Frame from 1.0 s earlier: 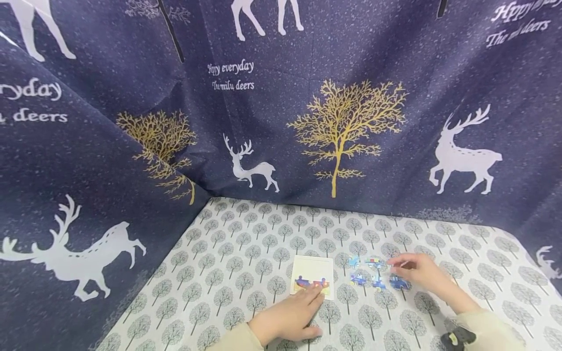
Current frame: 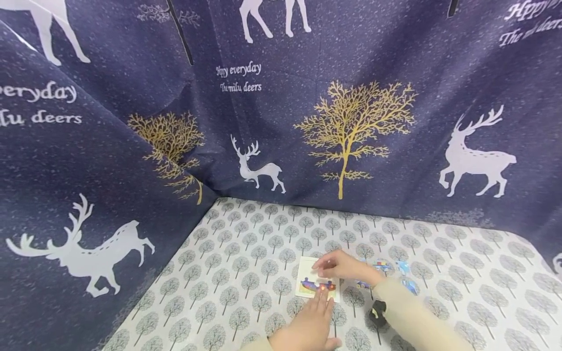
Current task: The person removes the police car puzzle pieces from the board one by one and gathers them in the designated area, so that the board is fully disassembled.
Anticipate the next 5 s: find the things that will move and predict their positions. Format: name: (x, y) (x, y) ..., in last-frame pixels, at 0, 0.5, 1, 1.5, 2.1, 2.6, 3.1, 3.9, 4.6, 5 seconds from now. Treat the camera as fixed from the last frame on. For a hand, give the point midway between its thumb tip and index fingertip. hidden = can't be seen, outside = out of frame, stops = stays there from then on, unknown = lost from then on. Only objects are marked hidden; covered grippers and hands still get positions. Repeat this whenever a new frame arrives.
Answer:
purple and yellow corner puzzle piece: (306, 286) (306, 286) (307, 286) (307, 285) (306, 281) (311, 273) (328, 268) (357, 283) (366, 301) (366, 301)
right hand: (316, 274) (308, 281) (309, 281) (307, 282) (307, 279) (312, 271) (327, 264) (359, 279) (368, 298) (368, 298)

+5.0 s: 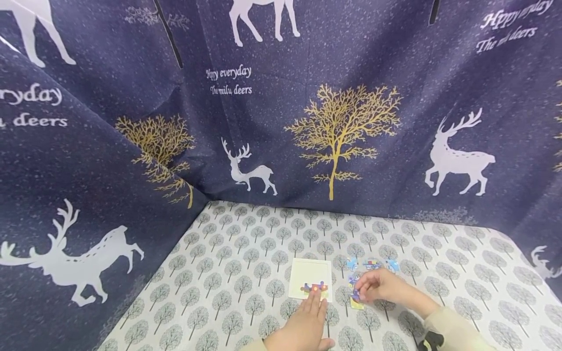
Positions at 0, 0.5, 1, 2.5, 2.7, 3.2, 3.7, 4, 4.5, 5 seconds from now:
right hand: (359, 296) (360, 296) (358, 297) (312, 279) (309, 281) (308, 287) (308, 286) (308, 287) (309, 284) (313, 276)

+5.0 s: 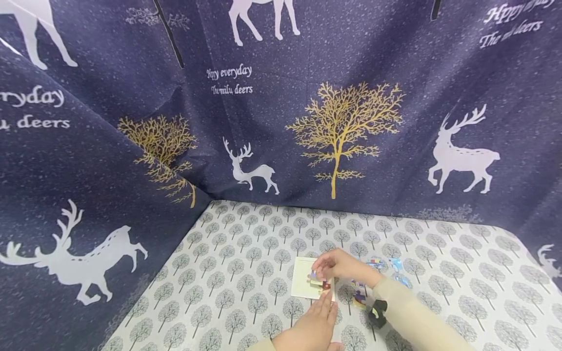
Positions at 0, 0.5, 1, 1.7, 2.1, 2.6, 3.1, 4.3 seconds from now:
blue, red and yellow edge puzzle piece: (316, 277) (328, 272) (347, 275) (375, 289) (382, 299) stops
right hand: (315, 275) (328, 268) (347, 270) (377, 286) (385, 297) (385, 300) (386, 299) (380, 289)

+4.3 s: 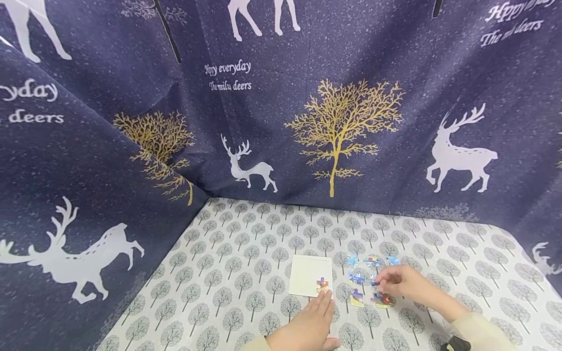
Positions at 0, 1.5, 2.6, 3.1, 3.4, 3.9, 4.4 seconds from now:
purple, red and yellow corner puzzle piece: (322, 284) (322, 284) (323, 284) (322, 285) (322, 285) (330, 281) (354, 275)
left hand: (338, 324) (293, 276) unknown
right hand: (378, 287) (323, 286) (324, 290) (324, 286) (323, 283) (329, 277) (352, 271)

